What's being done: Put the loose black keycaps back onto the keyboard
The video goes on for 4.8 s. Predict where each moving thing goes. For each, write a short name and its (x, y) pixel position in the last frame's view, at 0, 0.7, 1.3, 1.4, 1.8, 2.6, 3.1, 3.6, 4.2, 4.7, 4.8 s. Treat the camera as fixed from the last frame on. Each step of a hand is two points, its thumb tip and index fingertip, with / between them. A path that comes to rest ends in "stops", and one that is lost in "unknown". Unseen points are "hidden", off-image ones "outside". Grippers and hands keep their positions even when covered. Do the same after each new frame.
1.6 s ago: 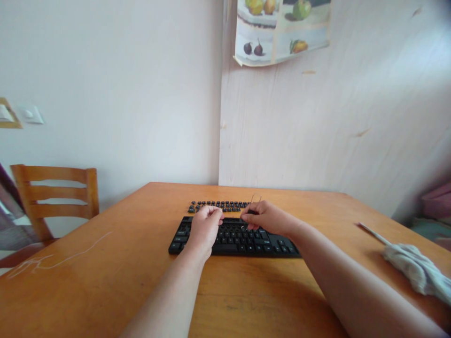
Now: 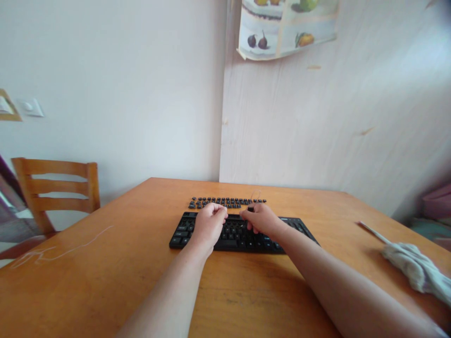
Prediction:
wire keycap puller with black handle: (251, 208) (258, 202) (253, 199) (253, 199) (250, 203) (245, 212) (258, 197) (248, 199) (247, 201) (261, 195) (263, 198)
small black keycap: hidden (242, 216) (235, 213) (233, 213) (232, 211) (232, 213) (249, 199) (244, 204) stops
left hand: (227, 208)/(227, 212) (229, 209)/(229, 213) (236, 212)/(233, 210) (234, 212)/(232, 209) (230, 211)/(229, 209) (232, 213)/(230, 210) (222, 206)/(222, 206) (217, 203)/(217, 203) (218, 203)/(218, 204) (220, 204)/(221, 206) (222, 204)/(222, 206)
right hand: (242, 215)/(245, 220) (249, 205)/(249, 210) (240, 200)/(241, 204) (242, 198)/(240, 198) (244, 199)/(239, 189) (236, 216)/(233, 214) (252, 202)/(251, 202) (248, 207)/(247, 206) (247, 209)/(247, 208) (258, 187)/(252, 198) (257, 187)/(255, 202)

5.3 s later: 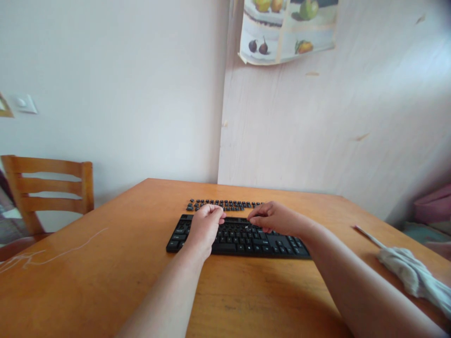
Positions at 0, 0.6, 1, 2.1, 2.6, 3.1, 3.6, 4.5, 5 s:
wire keycap puller with black handle: (259, 214) (249, 218) (257, 214) (257, 210) (251, 213) (255, 210) (254, 201) (269, 198) (265, 209)
small black keycap: hidden hidden hidden (236, 222) (234, 218) (243, 209) (248, 207) (248, 209) hidden
left hand: (224, 209)/(224, 212) (227, 211)/(226, 214) (228, 212)/(227, 216) (240, 221)/(238, 216) (235, 219)/(234, 214) (229, 212)/(227, 210) (213, 203)/(210, 204) (216, 205)/(215, 206) (220, 207)/(219, 208)
right hand: (251, 223)/(248, 225) (242, 223)/(247, 230) (248, 217)/(250, 224) (244, 206)/(243, 213) (242, 213)/(238, 214) (245, 213)/(243, 212) (253, 209)/(252, 209) (264, 189)/(258, 196) (256, 215)/(255, 218)

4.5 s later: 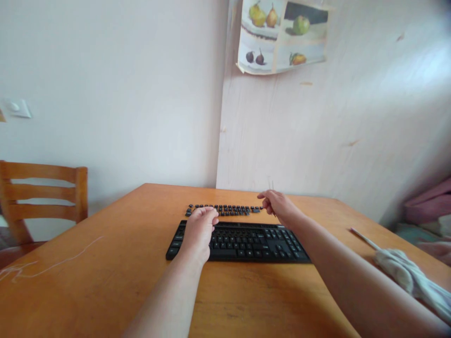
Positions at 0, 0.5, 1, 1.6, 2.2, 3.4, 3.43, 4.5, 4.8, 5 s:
wire keycap puller with black handle: (268, 202) (266, 213) (259, 220) (257, 215) (258, 215) (260, 216) (260, 216) (264, 208) (262, 209) (261, 211)
left hand: (217, 210)/(215, 211) (221, 212)/(220, 213) (228, 215)/(226, 218) (234, 218)/(230, 222) (238, 221)/(233, 225) (245, 233)/(244, 237) (245, 233)/(244, 237) (244, 223)/(243, 223) stops
right hand: (263, 194)/(258, 200) (257, 220)/(256, 222) (254, 229)/(251, 231) (247, 218)/(253, 226) (248, 215)/(255, 225) (251, 221)/(256, 227) (251, 221)/(256, 228) (251, 209)/(254, 217) (248, 209)/(252, 220) (248, 209)/(250, 219)

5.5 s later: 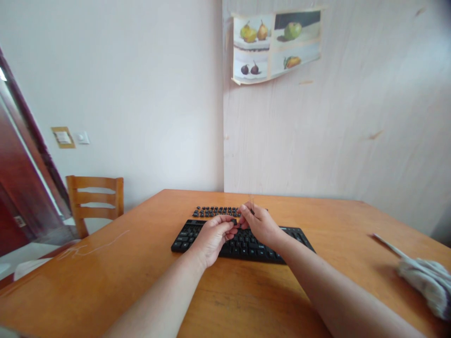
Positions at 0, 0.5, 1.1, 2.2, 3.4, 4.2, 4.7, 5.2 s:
wire keycap puller with black handle: (252, 210) (245, 219) (262, 207) (257, 205) (261, 207) (260, 212) (264, 204) (271, 204)
small black keycap: (234, 222) (233, 220) (251, 208) (252, 209) (256, 211) (257, 214) stops
left hand: (234, 224)/(232, 221) (232, 223)/(231, 218) (211, 210)/(209, 208) stops
right hand: (242, 207)/(240, 216) (238, 226)/(235, 222) (253, 212)/(254, 213) (252, 210)/(254, 213) (257, 214)/(259, 213) (259, 218)/(258, 218) (258, 207)/(259, 211) (267, 193)/(262, 204)

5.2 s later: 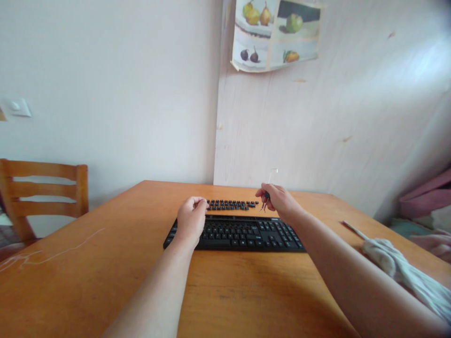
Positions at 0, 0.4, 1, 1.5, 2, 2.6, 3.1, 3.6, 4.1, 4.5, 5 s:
wire keycap puller with black handle: (267, 196) (265, 200) (259, 218) (258, 218) (258, 217) (263, 206) (255, 200) stops
large black keycap: hidden hidden hidden hidden hidden (258, 218) (243, 216) (240, 213) (233, 213) stops
left hand: (206, 201)/(206, 202) (212, 203)/(211, 205) (227, 215)/(226, 218) (244, 233)/(237, 224) (249, 255)/(240, 224) (249, 246)/(240, 224) (241, 218)/(242, 215) (237, 217)/(234, 211) (234, 220)/(234, 204) (232, 220)/(232, 201) (235, 220)/(233, 200)
right hand: (264, 186)/(258, 197) (258, 204)/(255, 209) (259, 231)/(254, 227) (257, 231)/(255, 230) (256, 228)/(256, 229) (253, 215)/(257, 216) (243, 210)/(245, 210) (241, 212)/(242, 208) stops

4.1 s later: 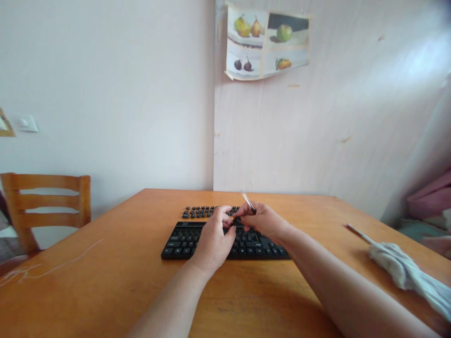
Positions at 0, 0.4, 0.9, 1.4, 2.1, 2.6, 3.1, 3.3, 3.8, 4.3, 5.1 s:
wire keycap puller with black handle: (252, 208) (252, 208) (254, 208) (253, 208) (253, 208) (252, 208) (247, 213) (247, 214) (265, 199) (269, 206) (266, 208)
large black keycap: (232, 221) (233, 220) (235, 219) (234, 218) (234, 218) (232, 213) (230, 214) (230, 214) (251, 202) (257, 207) (256, 209)
left hand: (232, 228)/(232, 211) (231, 227)/(230, 208) (234, 228)/(231, 207) (234, 228)/(233, 209) (234, 226)/(231, 212) (234, 220)/(231, 215) (230, 217)/(229, 216) (230, 217)/(229, 217) (235, 226)/(235, 224) (248, 249)/(242, 233) (247, 261)/(243, 239)
right hand: (242, 222)/(239, 217) (240, 222)/(240, 214) (240, 220)/(240, 214) (240, 221)/(241, 214) (241, 223)/(238, 212) (238, 222)/(236, 211) (235, 224)/(233, 212) (235, 223)/(234, 213) (252, 209)/(254, 204) (259, 213)/(261, 211) (258, 216)/(259, 212)

